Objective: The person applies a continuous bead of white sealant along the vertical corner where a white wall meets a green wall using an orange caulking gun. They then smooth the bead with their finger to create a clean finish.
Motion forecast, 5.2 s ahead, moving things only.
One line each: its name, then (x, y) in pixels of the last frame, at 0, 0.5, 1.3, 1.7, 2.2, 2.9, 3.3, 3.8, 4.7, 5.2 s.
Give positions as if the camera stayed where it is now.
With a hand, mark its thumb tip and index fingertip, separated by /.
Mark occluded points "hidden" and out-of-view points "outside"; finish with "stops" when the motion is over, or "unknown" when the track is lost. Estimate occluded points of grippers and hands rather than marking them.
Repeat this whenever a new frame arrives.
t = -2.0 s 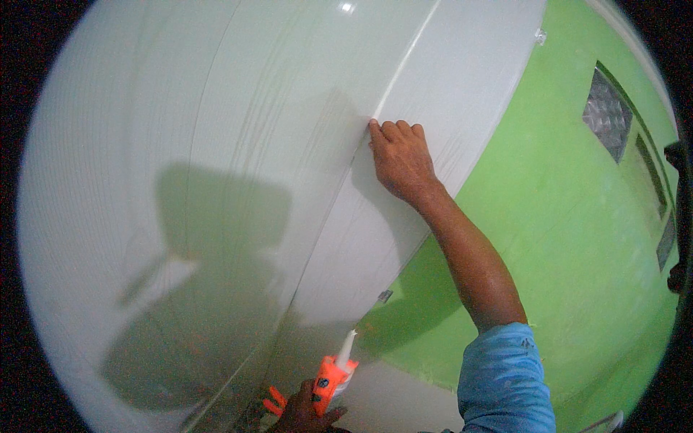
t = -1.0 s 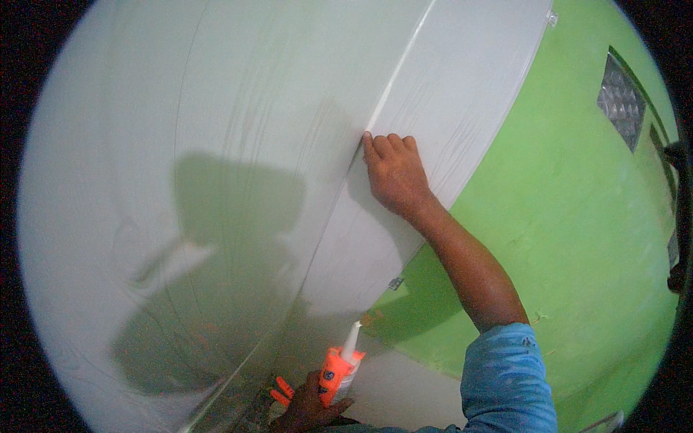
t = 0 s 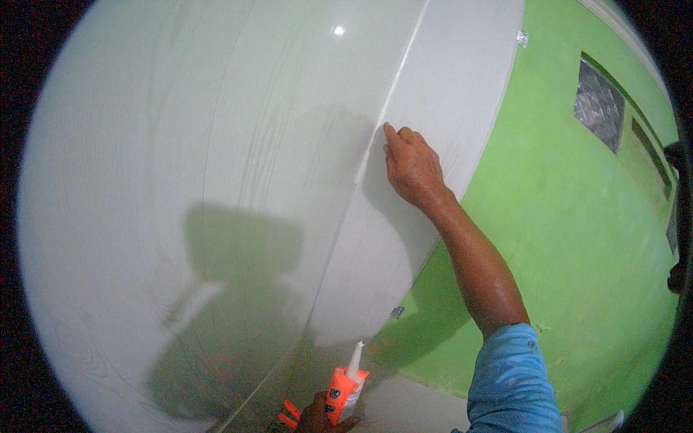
orange caulking gun with sealant cartridge: (336, 405) (334, 404) (333, 404) (330, 404) (321, 407) (340, 395) (416, 407) (398, 369) (410, 429) outside
left hand: (358, 422)/(330, 390) (357, 421)/(330, 390) (357, 420)/(330, 392) (352, 422)/(328, 392) (346, 425)/(320, 394) (359, 423)/(342, 381) (427, 421)/(411, 378) (394, 335)/(406, 347) outside outside
right hand: (388, 152)/(389, 129) (386, 151)/(384, 126) (384, 140)/(383, 117) (382, 156)/(376, 129) (375, 159)/(369, 132) (381, 364)/(365, 333) outside outside/(408, 424) outside outside

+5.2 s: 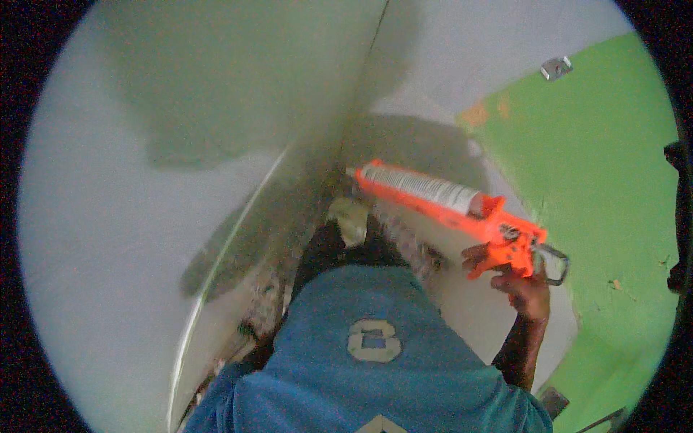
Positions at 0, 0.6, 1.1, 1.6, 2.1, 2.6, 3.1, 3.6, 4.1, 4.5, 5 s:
orange caulking gun with sealant cartridge: (460, 211) (503, 242) (546, 191) (611, 272) (650, 295) (668, 272) (673, 270) (668, 284) (670, 275) stops
left hand: (289, 296)/(286, 295) (406, 218)/(399, 215) (512, 166)/(504, 155) (611, 291)/(624, 273) unknown
right hand: (496, 283)/(506, 258) (534, 252)/(532, 238) (549, 231)/(552, 218) (569, 283)/(583, 273) (591, 314)/(623, 280) (617, 289)/(630, 266) (624, 295)/(633, 267) (615, 315)/(626, 284) (625, 298)/(613, 283) (620, 308)/(612, 292) (616, 314)/(628, 274)

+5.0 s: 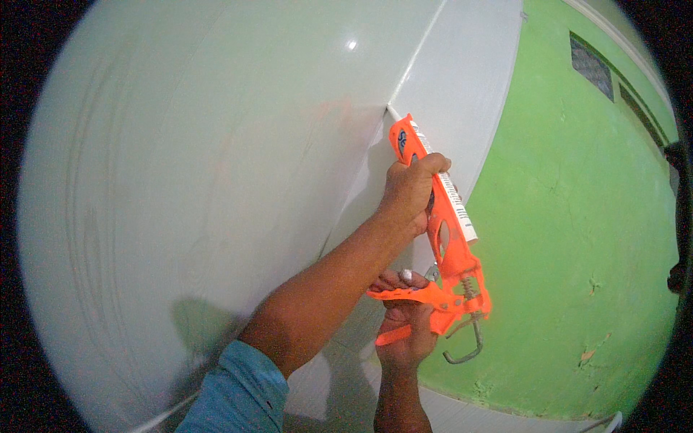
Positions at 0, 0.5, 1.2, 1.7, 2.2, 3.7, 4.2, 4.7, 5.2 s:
right hand: (433, 305)/(411, 274) (429, 325)/(417, 259) (420, 296)/(407, 289) (417, 302)/(406, 281) (417, 304)/(418, 272) (421, 298)/(424, 287) (420, 315)/(426, 282) (414, 306)/(423, 297) (408, 318)/(425, 275)

